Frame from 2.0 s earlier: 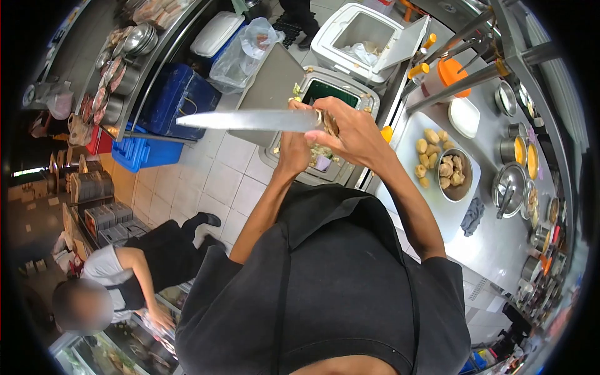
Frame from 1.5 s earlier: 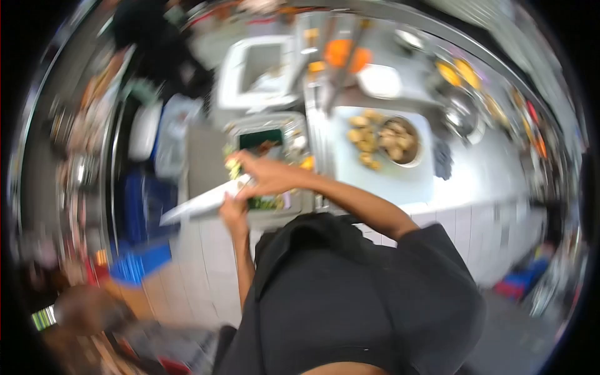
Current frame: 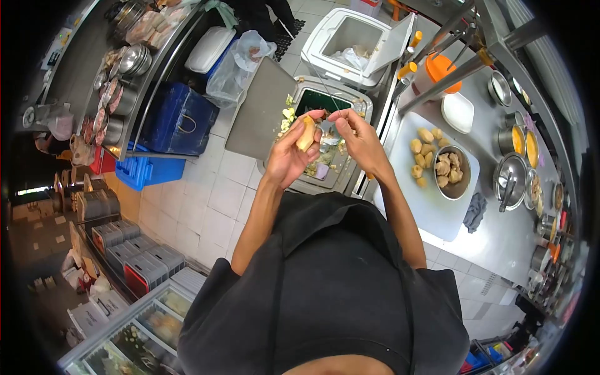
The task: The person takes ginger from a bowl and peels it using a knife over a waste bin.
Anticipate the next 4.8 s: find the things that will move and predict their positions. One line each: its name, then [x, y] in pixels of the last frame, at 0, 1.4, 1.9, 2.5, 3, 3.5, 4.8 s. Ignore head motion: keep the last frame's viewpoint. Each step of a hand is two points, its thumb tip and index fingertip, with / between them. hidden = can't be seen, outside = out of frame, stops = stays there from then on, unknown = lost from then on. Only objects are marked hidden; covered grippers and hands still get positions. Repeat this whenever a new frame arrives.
long knife with yellow handle: [335, 105] [277, 150] [271, 150] [268, 150] [268, 146] [266, 131] [292, 105]
elongated ginger piece: [306, 133] [294, 123] [287, 123] [288, 121] [292, 118] [290, 112] [286, 129]
left hand: [299, 121]/[321, 111] [287, 115]/[306, 112] [300, 128]/[279, 115] [281, 116]/[297, 116] [290, 118]/[295, 109] [284, 115]/[298, 109] [276, 115]/[294, 123]
right hand: [335, 117]/[335, 123] [291, 166]/[303, 103] [287, 164]/[294, 103] [285, 163]/[291, 97] [285, 159]/[292, 96] [284, 144]/[295, 97] [319, 102]/[327, 82]

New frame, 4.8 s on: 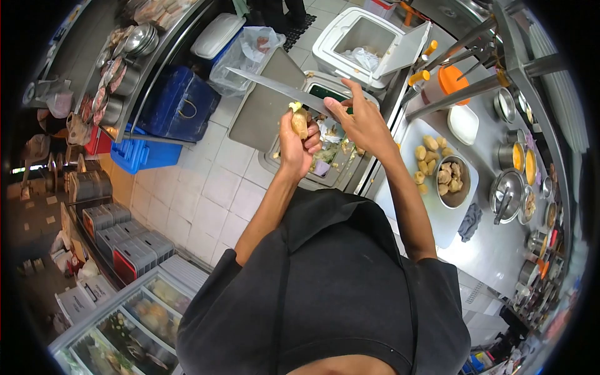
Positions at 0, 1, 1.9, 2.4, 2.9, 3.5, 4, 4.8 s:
long knife with yellow handle: [307, 99] [294, 131] [287, 141] [285, 139] [283, 133] [283, 124] [281, 124] [296, 105]
elongated ginger piece: [299, 124] [309, 115] [306, 118] [305, 114] [306, 112] [303, 108] [304, 113] [302, 126]
left hand: [291, 108]/[308, 118] [297, 104]/[323, 108] [289, 107]/[319, 100] [287, 104]/[317, 102] [294, 103]/[320, 107] [296, 106]/[311, 109] [317, 113]/[317, 108] [289, 109]/[302, 125]
right hand: [336, 100]/[346, 80] [306, 142]/[317, 95] [304, 155]/[309, 99] [304, 150]/[308, 97] [301, 147]/[309, 94] [301, 137]/[313, 94] [296, 142]/[308, 95] [317, 114]/[330, 82]

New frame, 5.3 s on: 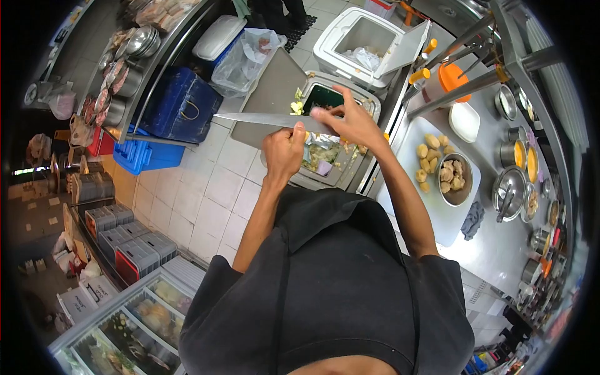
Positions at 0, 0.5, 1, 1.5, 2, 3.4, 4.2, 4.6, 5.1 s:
long knife with yellow handle: [300, 122] [325, 101] [291, 144] [288, 139] [285, 132] [320, 130] [367, 167] [362, 164] [350, 164]
elongated ginger piece: [301, 124] [300, 124] [307, 122] [312, 120] [311, 117] [313, 157] hidden hidden hidden
small ginger bit: hidden hidden hidden hidden hidden hidden hidden [463, 177] [416, 148]
left hand: [300, 121]/[298, 134] [291, 107]/[307, 124] [294, 109]/[315, 107] [296, 109]/[324, 108] [294, 106]/[319, 113] [321, 138]/[321, 148] [456, 168]/[458, 155] [464, 177]/[468, 174] [416, 145]/[418, 140]
right hand: [322, 105]/[340, 88] [321, 117]/[337, 98] [300, 160]/[313, 104] [300, 156]/[316, 97] [300, 146]/[315, 104] [330, 117]/[352, 107] [357, 163]/[361, 150] [357, 161]/[354, 164] [353, 162]/[356, 177]

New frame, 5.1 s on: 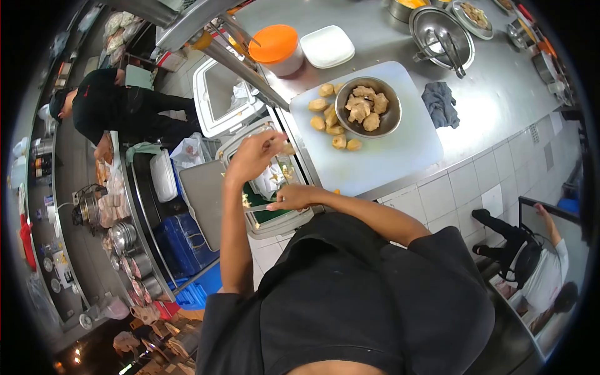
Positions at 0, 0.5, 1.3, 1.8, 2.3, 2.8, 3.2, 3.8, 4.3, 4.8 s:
long knife with yellow handle: [272, 206] [293, 197] [266, 172] [214, 223] [215, 231] [210, 227] [193, 188] [215, 232] [210, 237] [215, 239]
round knobby ginger piece: [359, 112] [361, 108] [233, 183] [240, 179] [230, 190] [229, 190] [221, 196] [228, 198] [223, 200] [229, 196]
left hand: [282, 149]/[284, 140] [362, 116]/[365, 97] [211, 179]/[227, 178] [225, 188]/[227, 173] [231, 193]/[216, 191] [223, 194]/[218, 194] [199, 197]/[216, 192] [214, 199]/[222, 192] [209, 200]/[214, 196] [213, 196]/[223, 197]
right hand: [268, 207]/[290, 206] [273, 205]/[272, 201] [256, 183]/[263, 176] [229, 230]/[206, 180] [226, 232]/[206, 190] [222, 228]/[204, 190] [201, 194]/[205, 174] [224, 239]/[203, 199] [217, 244]/[205, 203] [223, 244]/[204, 203]

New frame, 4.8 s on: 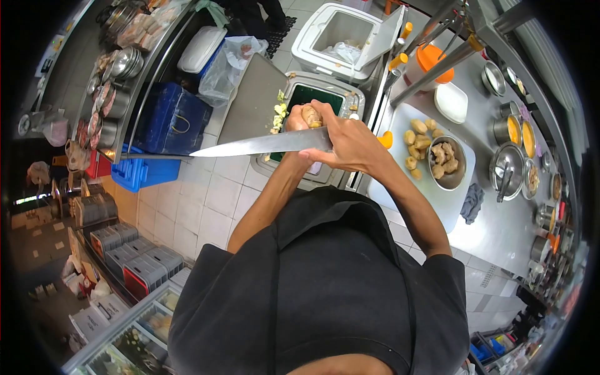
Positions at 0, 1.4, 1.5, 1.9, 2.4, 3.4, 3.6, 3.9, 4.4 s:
long knife with yellow handle: [293, 141] [279, 118] [279, 107] [294, 93] [317, 89] [273, 133] [272, 128] [298, 93] [289, 107]
round knobby ginger piece: [311, 116] [304, 100] [303, 97] [302, 97] [290, 107] [294, 114] [295, 113] [295, 118] [283, 123]
left hand: [302, 102]/[315, 112] [321, 103]/[303, 90] [316, 98]/[298, 87] [286, 90]/[291, 86] [277, 89]/[295, 92] [301, 119]/[284, 103] [296, 116]/[298, 111] [280, 99]/[304, 115] [266, 104]/[291, 108]
right hand: [303, 153]/[316, 101] [294, 129]/[316, 99] [290, 124]/[315, 98] [289, 104]/[309, 94] [313, 75]/[320, 86] [284, 143]/[294, 102] [285, 134]/[296, 102] [297, 91]/[310, 91] [288, 122]/[302, 88]

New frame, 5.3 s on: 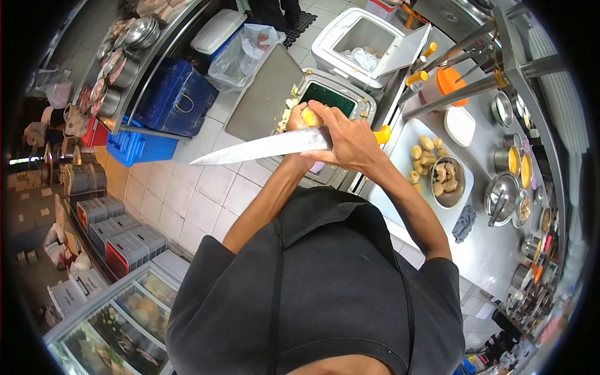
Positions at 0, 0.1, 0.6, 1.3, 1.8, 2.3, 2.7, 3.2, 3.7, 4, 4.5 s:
long knife with yellow handle: [293, 142] [293, 141] [289, 134] [284, 136] [279, 123] [280, 134] [294, 93] [297, 114] [318, 102] [287, 145] [286, 137]
round knobby ginger piece: [310, 117] [311, 116] [308, 109] [309, 110] [305, 111] [306, 112] [308, 121] [300, 135] [298, 126] [301, 120] [304, 117]
left hand: [300, 99]/[317, 104] [300, 99]/[317, 102] [305, 98]/[314, 97] [313, 102]/[308, 102] [300, 104]/[304, 104] [293, 95]/[290, 92] [301, 104]/[303, 107] [292, 110]/[302, 118] [292, 106]/[307, 113] [289, 104]/[310, 106] [287, 104]/[314, 105]
right hand: [302, 155]/[312, 100] [302, 154]/[313, 100] [302, 145]/[311, 93] [299, 148]/[313, 92] [299, 142]/[315, 93] [298, 149]/[309, 96] [304, 117]/[314, 94] [320, 105]/[335, 79] [309, 116]/[327, 95] [295, 159]/[308, 107] [295, 152]/[309, 102]

